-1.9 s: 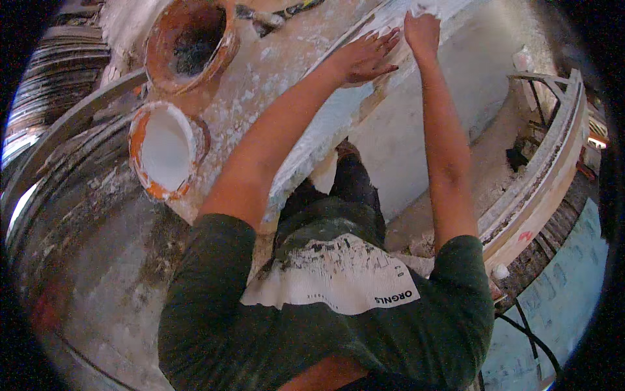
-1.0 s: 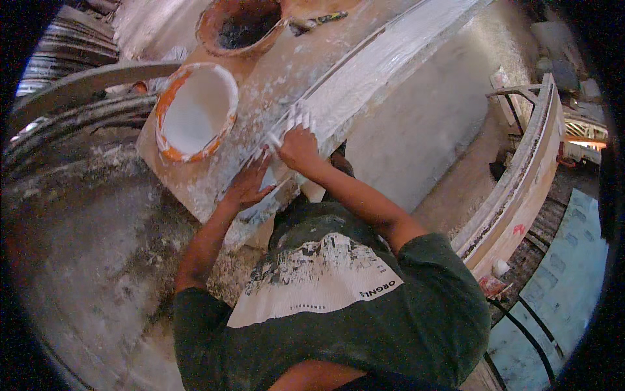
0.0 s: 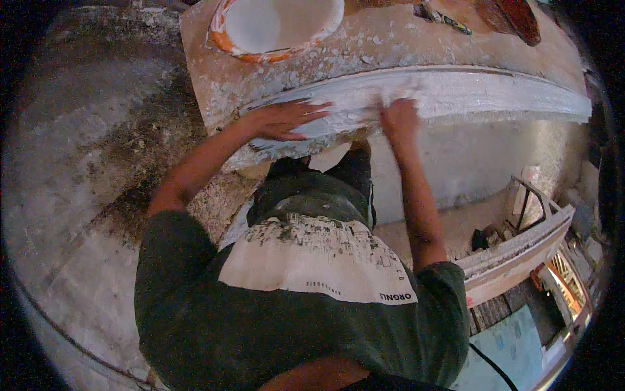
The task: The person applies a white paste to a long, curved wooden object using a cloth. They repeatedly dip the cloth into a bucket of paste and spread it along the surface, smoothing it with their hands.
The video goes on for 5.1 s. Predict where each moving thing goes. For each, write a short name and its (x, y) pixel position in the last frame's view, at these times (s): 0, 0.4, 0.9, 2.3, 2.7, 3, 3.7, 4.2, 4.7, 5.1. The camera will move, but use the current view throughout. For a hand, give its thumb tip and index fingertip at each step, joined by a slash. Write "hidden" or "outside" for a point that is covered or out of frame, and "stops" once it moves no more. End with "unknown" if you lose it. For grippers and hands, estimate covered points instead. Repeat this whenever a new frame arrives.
left hand: (306, 137)/(328, 111) (287, 124)/(297, 95) (341, 102)/(360, 87) (319, 120)/(335, 110) (343, 106)/(359, 92) (364, 110)/(378, 100) (405, 105)/(417, 95) (422, 104)/(432, 93) (481, 92)/(488, 78) (356, 106)/(375, 86)
right hand: (381, 103)/(399, 104) (323, 129)/(343, 119) (337, 123)/(353, 110) (352, 103)/(366, 111) (405, 93)/(411, 98) (382, 99)/(389, 104) (419, 89)/(432, 94) (449, 98)/(458, 90) (502, 84)/(504, 94) (393, 101)/(407, 102)

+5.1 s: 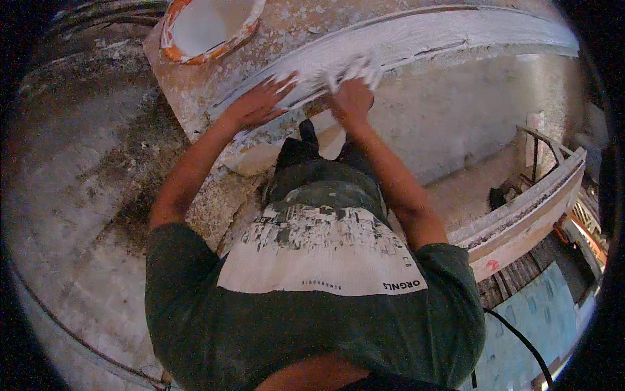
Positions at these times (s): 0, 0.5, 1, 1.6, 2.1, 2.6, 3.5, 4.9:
left hand: (285, 109)/(297, 82) (278, 119)/(294, 104) (445, 52)/(455, 44) (452, 51)/(456, 42) (505, 39)/(506, 27) (410, 59)/(415, 40) (523, 34)/(521, 19) (489, 32)/(489, 14)
right hand: (326, 89)/(346, 85) (310, 104)/(332, 95) (461, 35)/(462, 48) (468, 42)/(471, 52) (529, 28)/(529, 38) (432, 42)/(439, 46) (531, 27)/(533, 32) (509, 12)/(511, 20)

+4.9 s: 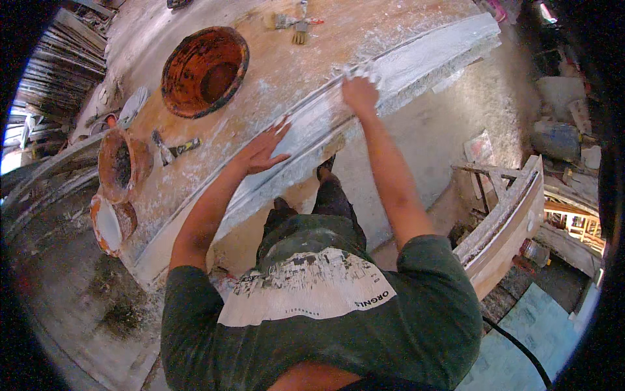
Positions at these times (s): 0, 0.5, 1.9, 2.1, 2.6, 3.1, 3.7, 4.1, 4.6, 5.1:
wisp of pale fiber strands: hidden hidden hidden hidden hidden (275, 199) (216, 178) (334, 115) hidden hidden
left hand: (288, 154)/(289, 123) (349, 130)/(350, 104) (198, 224)/(185, 204) (193, 225)/(178, 207) (187, 228)/(172, 212) (190, 227)/(172, 208) (226, 193)/(229, 175) (259, 166)/(254, 149) (286, 178)/(293, 159) (378, 104)/(384, 89)
right hand: (343, 79)/(356, 84) (365, 102)/(377, 96) (281, 184)/(283, 177) (271, 189)/(278, 177) (254, 221)/(269, 215) (264, 212)/(276, 203) (222, 197)/(222, 183) (350, 98)/(363, 91) (328, 142)/(341, 128) (405, 61)/(409, 72)

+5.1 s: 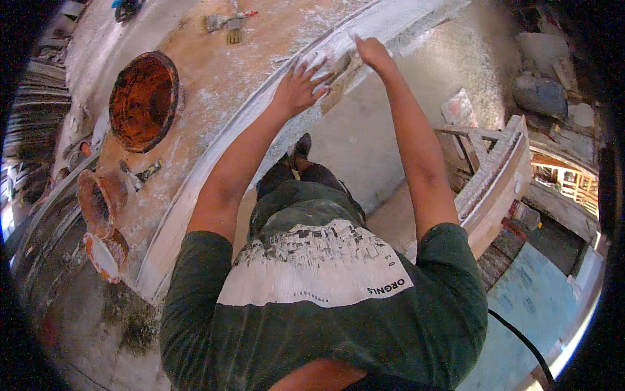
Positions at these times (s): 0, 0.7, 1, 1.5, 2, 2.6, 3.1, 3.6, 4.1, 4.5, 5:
left hand: (325, 89)/(331, 72) (330, 98)/(334, 80) (324, 99)/(332, 81) (389, 36)/(391, 24) (405, 33)/(408, 25) (309, 107)/(305, 82) (260, 151)/(257, 128) (323, 93)/(332, 81) (315, 77)/(311, 59) (255, 149)/(244, 129) (266, 139)/(260, 111)
right hand: (350, 38)/(359, 48) (384, 23)/(390, 33) (339, 73)/(354, 73) (412, 5)/(417, 15) (402, 34)/(405, 34) (336, 68)/(351, 61) (338, 66)/(350, 40) (370, 60)/(370, 46) (337, 76)/(340, 58) (338, 69)/(355, 67) (283, 115)/(293, 103)

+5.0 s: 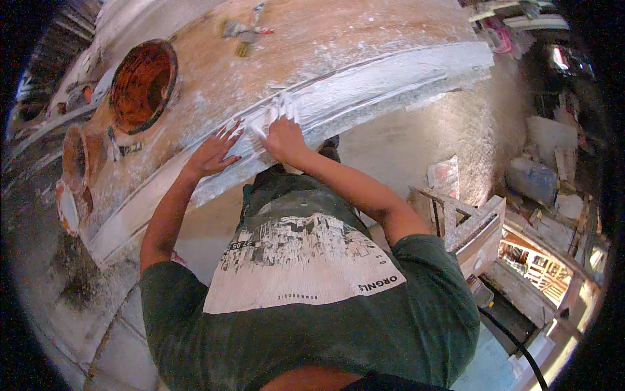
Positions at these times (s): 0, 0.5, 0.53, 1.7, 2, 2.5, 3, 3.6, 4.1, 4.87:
left hand: (239, 157)/(242, 129) (315, 114)/(320, 88) (322, 111)/(326, 86) (298, 138)/(303, 125) (346, 116)/(352, 105) (449, 79)/(450, 73) (436, 78)/(436, 70) (454, 75)/(453, 71) (468, 66)/(466, 60) (468, 69)/(467, 66)
right hand: (261, 140)/(275, 131) (387, 62)/(393, 69) (382, 66)/(389, 72) (350, 105)/(369, 89) (389, 89)/(395, 98) (451, 75)/(450, 79) (444, 73)/(455, 72) (452, 72)/(454, 80) (483, 61)/(482, 68) (469, 68)/(469, 73)

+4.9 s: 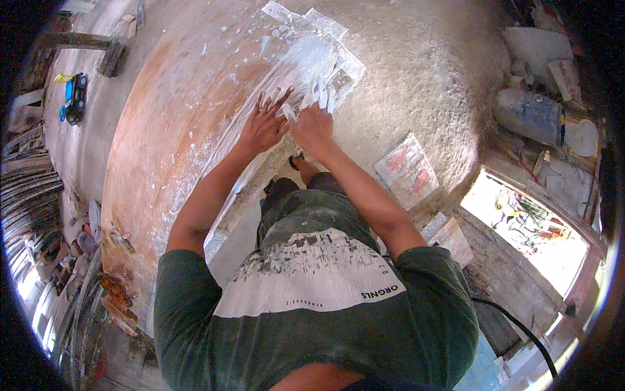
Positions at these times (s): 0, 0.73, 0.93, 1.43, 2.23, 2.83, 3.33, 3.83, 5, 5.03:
left hand: (288, 123)/(293, 108) (307, 108)/(307, 94) (325, 90)/(324, 70) (223, 217)/(218, 197) (208, 227)/(202, 207) (247, 182)/(244, 156) (205, 243)/(199, 224) (221, 208)/(213, 183) (216, 225)/(212, 205) (210, 233)/(207, 214)
right hand: (290, 118)/(305, 113) (309, 96)/(323, 94) (331, 57)/(345, 62) (236, 162)/(256, 150) (197, 205)/(211, 194) (277, 92)/(295, 91) (211, 198)/(226, 188) (300, 68)/(314, 67) (234, 174)/(251, 159) (228, 189)/(244, 173)

